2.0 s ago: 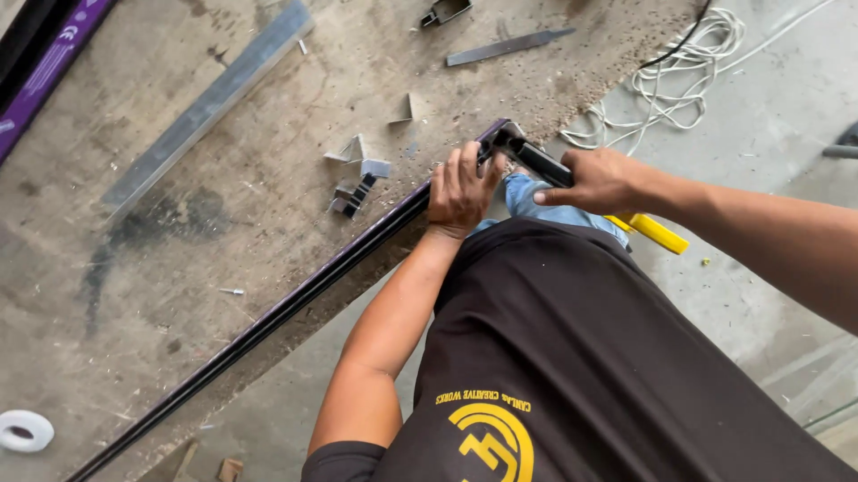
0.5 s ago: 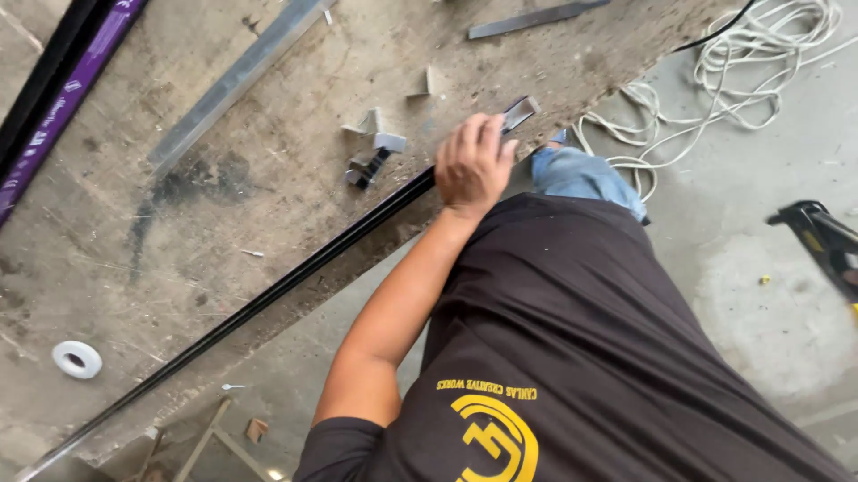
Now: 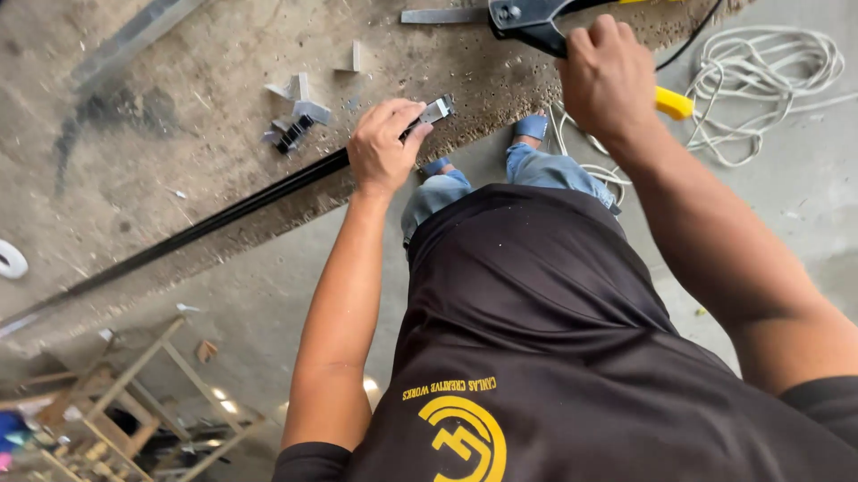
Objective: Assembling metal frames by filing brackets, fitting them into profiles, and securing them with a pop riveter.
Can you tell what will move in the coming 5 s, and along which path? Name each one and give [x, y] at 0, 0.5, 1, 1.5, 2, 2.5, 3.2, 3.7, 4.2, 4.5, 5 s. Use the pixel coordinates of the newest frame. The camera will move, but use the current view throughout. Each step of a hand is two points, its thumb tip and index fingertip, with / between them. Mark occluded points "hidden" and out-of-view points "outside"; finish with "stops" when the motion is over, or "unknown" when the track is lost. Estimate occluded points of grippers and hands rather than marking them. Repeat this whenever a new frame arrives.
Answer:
pop riveter with yellow handles: [576, 33] [603, 19] stops
long black metal profile: [235, 212] [224, 216] [228, 214] [231, 213] [233, 211] [218, 220] [240, 208] [228, 208] [225, 207] [244, 201] [230, 203]
right hand: [561, 60]/[585, 56] [448, 119]/[436, 92] [439, 115]/[439, 96] [446, 116]/[449, 83] [443, 122]/[441, 94] [440, 119]/[443, 98] [543, 90]/[540, 77] [440, 124]/[437, 88] [436, 116]/[438, 96] [478, 121]/[471, 79] [455, 121]/[444, 89]

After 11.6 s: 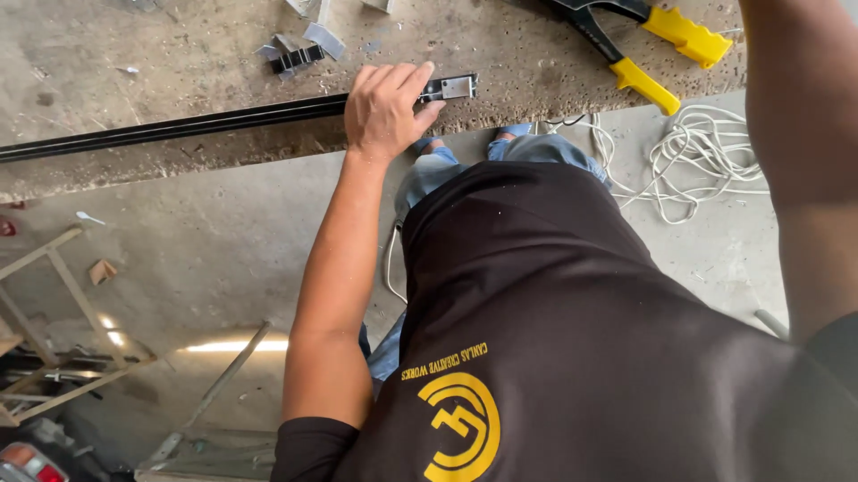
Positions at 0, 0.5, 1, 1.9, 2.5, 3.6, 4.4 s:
pop riveter with yellow handles: [633, 37] [633, 37] [633, 37] [633, 37] [630, 24] [717, 51] [598, 84]
long black metal profile: [228, 120] [207, 122] [215, 120] [227, 117] [163, 135] stops
small pop rivet: hidden hidden hidden hidden hidden outside [418, 115]
left hand: [444, 102]/[432, 68] [445, 98]/[430, 72] [441, 100]/[429, 73] [441, 95]/[433, 74] outside outside [415, 114]/[399, 101]

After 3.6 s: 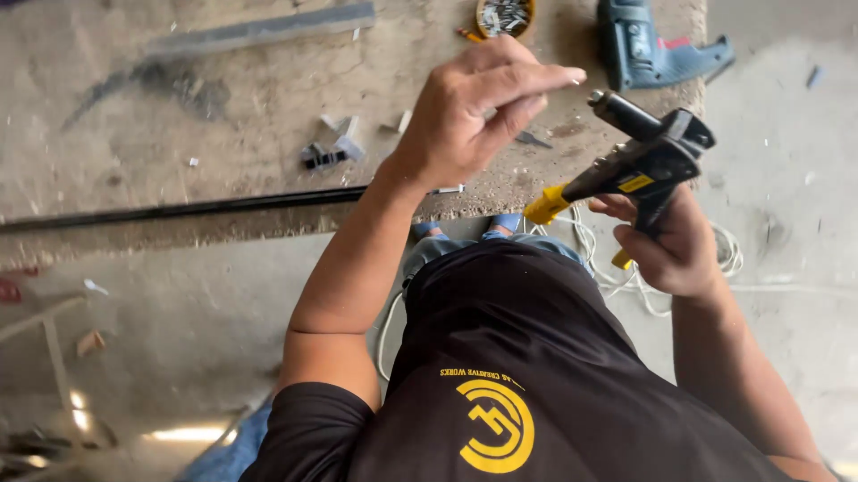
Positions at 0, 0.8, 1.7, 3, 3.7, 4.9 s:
pop riveter with yellow handles: [637, 167] [559, 186] [488, 278] [453, 269] [458, 264] [455, 253]
small pop rivet: [578, 82] [431, 198] [381, 246] hidden hidden hidden
left hand: [546, 96]/[574, 73] [429, 197]/[419, 188] [379, 244]/[379, 235] [446, 216]/[470, 242] [441, 217]/[470, 237] [441, 212]/[471, 234]
right hand: [625, 231]/[628, 181] [589, 231]/[581, 207] [479, 329]/[499, 322] [449, 328]/[458, 314] [444, 331]/[458, 315] [441, 328]/[476, 310]

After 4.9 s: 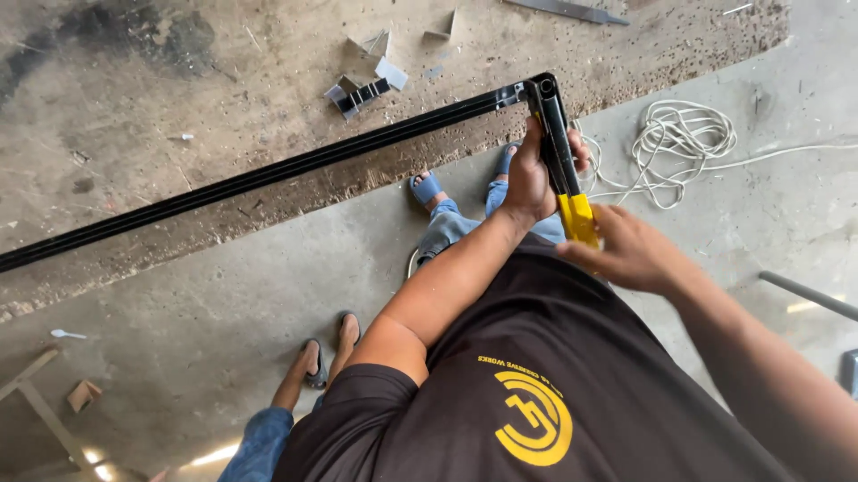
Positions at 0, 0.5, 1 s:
right hand: [565, 248]/[589, 221] [575, 250]/[573, 227] [551, 243]/[563, 232]

